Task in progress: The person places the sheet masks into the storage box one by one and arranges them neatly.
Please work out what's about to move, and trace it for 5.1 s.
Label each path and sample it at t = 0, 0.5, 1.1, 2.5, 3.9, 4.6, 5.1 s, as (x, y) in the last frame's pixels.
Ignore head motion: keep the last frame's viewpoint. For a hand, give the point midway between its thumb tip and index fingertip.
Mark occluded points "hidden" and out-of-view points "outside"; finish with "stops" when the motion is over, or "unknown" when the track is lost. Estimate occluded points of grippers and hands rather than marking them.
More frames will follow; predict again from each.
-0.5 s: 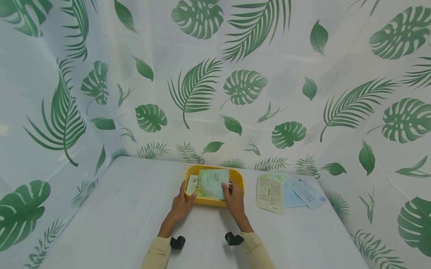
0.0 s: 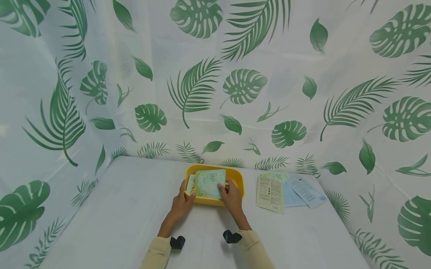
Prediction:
right hand: (227, 182) (227, 183) (226, 184) (227, 185) (225, 188) (225, 187) (241, 182)

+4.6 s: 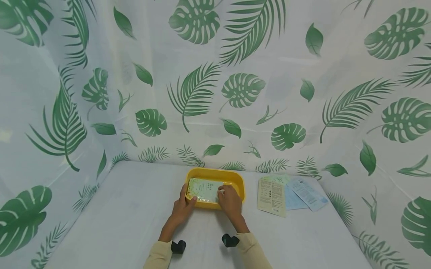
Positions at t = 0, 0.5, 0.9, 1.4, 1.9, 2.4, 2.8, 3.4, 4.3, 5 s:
right hand: (226, 190) (241, 185) (259, 190) (284, 205) (292, 210) (288, 211) (288, 212) (290, 212) (298, 212) (291, 213)

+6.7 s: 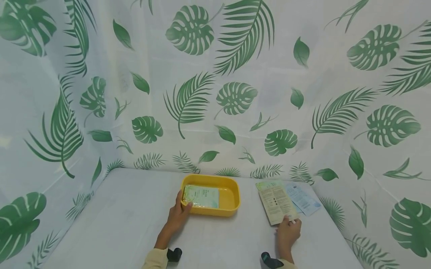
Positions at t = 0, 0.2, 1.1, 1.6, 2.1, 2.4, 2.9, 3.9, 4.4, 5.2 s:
beige sheet mask packet with printed text: (278, 205) (277, 203) (232, 190) (216, 192) (212, 195) (211, 195) (209, 194) (204, 195) stops
right hand: (298, 215) (297, 214) (255, 192) (238, 187) (236, 189) (235, 189) (232, 194) (226, 197) stops

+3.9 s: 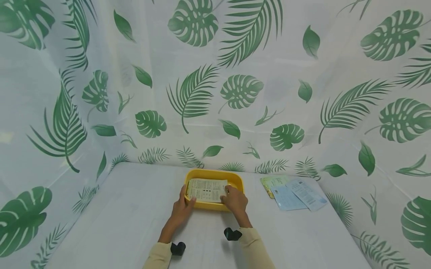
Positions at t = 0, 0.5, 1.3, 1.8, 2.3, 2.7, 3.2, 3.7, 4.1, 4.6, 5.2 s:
right hand: (230, 193) (228, 193) (228, 193) (229, 193) (230, 193) (230, 192) (230, 191) (229, 188) (247, 183) (292, 204) (313, 211)

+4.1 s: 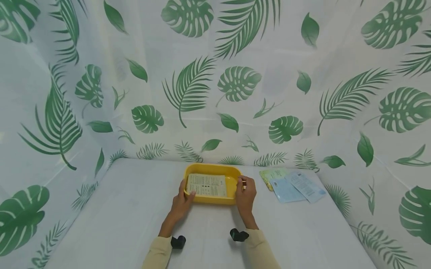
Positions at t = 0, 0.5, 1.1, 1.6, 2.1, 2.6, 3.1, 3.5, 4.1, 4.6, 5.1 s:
light blue sheet mask packet with yellow print: (287, 190) (287, 190) (287, 190) (287, 190) (287, 190) (287, 190) (287, 190) (287, 188) (280, 187) (273, 185) (280, 183)
right hand: (246, 177) (291, 197) (312, 203) (299, 201) (289, 198) (290, 197) (285, 199) (290, 191) (279, 194) (270, 193) (278, 191)

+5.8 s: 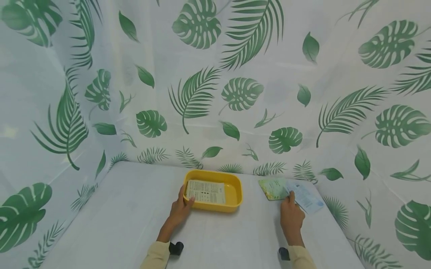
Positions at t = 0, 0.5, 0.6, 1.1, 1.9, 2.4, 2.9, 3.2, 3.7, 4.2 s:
light blue sheet mask packet with yellow print: (292, 192) (288, 189) (286, 189) (269, 185) (228, 184) (214, 186) (205, 190) stops
right hand: (295, 203) (296, 197) (295, 196) (280, 190) (245, 185) (231, 185) (225, 188) (224, 190) (224, 194) (224, 195)

